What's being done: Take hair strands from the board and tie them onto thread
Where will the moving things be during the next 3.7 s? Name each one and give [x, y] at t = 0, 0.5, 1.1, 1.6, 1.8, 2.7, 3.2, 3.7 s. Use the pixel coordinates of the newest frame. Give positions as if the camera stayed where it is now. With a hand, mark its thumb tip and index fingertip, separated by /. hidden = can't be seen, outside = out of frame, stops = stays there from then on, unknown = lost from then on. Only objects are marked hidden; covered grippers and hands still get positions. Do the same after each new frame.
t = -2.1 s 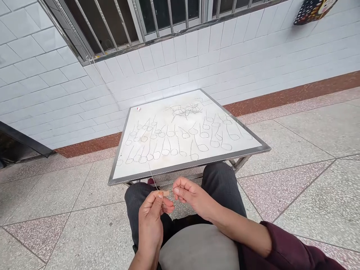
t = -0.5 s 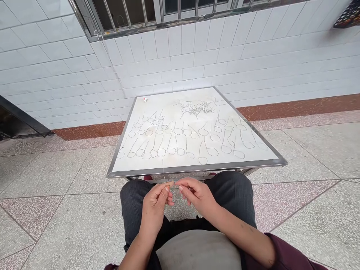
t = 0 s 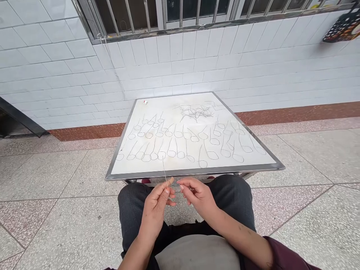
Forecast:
left hand: [169, 188]/[173, 180] [172, 190]/[173, 183] [168, 185]/[171, 185] [167, 184]/[170, 185] [167, 182]/[170, 187] [166, 186]/[169, 189] [173, 193]/[177, 199] [172, 193]/[174, 204]
right hand: [181, 188]/[176, 185] [180, 189]/[174, 189] [180, 185]/[176, 187] [176, 193]/[176, 191] [176, 189]/[177, 191] [176, 190]/[172, 184] [175, 188]/[171, 191] [174, 193]/[165, 188]

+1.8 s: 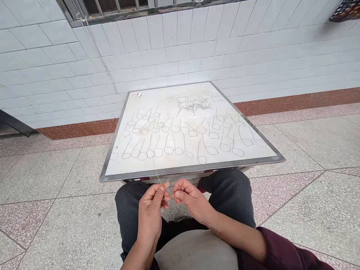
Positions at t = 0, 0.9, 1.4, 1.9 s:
thin wire-like hair strand: [161, 184] [160, 186] [168, 192] [166, 192]
left hand: [164, 186]/[168, 189] [163, 189]/[167, 192] [171, 197]/[176, 202] [171, 197]/[173, 208]
right hand: [174, 192]/[175, 193] [174, 192]/[170, 186] [174, 190]/[169, 193] [172, 196]/[162, 191]

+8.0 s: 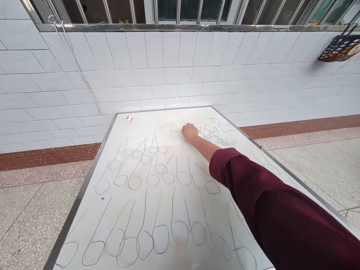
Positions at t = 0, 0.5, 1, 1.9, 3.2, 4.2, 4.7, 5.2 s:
thin wire-like hair strand: hidden [191, 122] [223, 248] hidden hidden hidden hidden hidden
right hand: [180, 132]/[182, 130] [194, 117]/[193, 120] [240, 258]/outside unknown

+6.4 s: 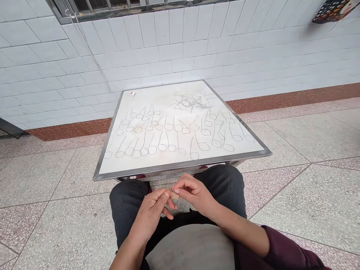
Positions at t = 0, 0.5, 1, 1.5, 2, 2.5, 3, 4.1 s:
thin wire-like hair strand: [169, 191] [161, 190] [160, 190] [165, 195] [172, 179] [181, 189] [154, 188] [152, 185]
left hand: [171, 190]/[177, 199] [168, 187]/[173, 201] [165, 187]/[169, 202] [172, 192]/[176, 209] [173, 194]/[180, 212] [175, 198]/[181, 217] [160, 188]/[167, 202] [158, 185]/[163, 193]
right hand: [174, 189]/[174, 194] [177, 189]/[174, 186] [176, 193]/[174, 190] [166, 191]/[165, 197] [169, 183]/[172, 184] [175, 166]/[178, 168] [173, 185]/[173, 186] [170, 198]/[169, 188]

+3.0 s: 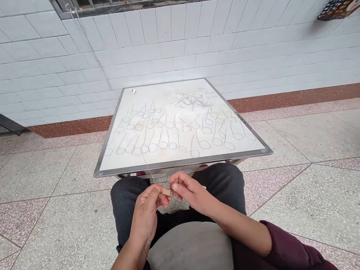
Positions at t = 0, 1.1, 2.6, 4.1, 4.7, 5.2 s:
left hand: [160, 185]/[167, 198] [158, 181]/[164, 189] [160, 188]/[170, 183] [161, 186]/[167, 187] [159, 185]/[164, 190] [160, 187]/[162, 195]
right hand: [174, 181]/[173, 183] [170, 194]/[169, 185] [175, 185]/[170, 180] [171, 191]/[166, 181] [171, 186]/[171, 188] [172, 186]/[173, 188]

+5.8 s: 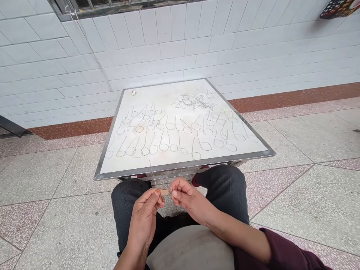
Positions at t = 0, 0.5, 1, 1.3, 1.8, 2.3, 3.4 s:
thin wire-like hair strand: [156, 187] [156, 187] [164, 189] [166, 189] [161, 189] [164, 190] [165, 190]
left hand: [160, 191]/[163, 197] [158, 191]/[162, 201] [166, 197]/[169, 209] [167, 197]/[169, 209] [161, 194]/[167, 200] [165, 196]/[170, 207] [167, 197]/[170, 209]
right hand: [172, 190]/[173, 193] [170, 199]/[170, 197] [169, 193]/[169, 196] stops

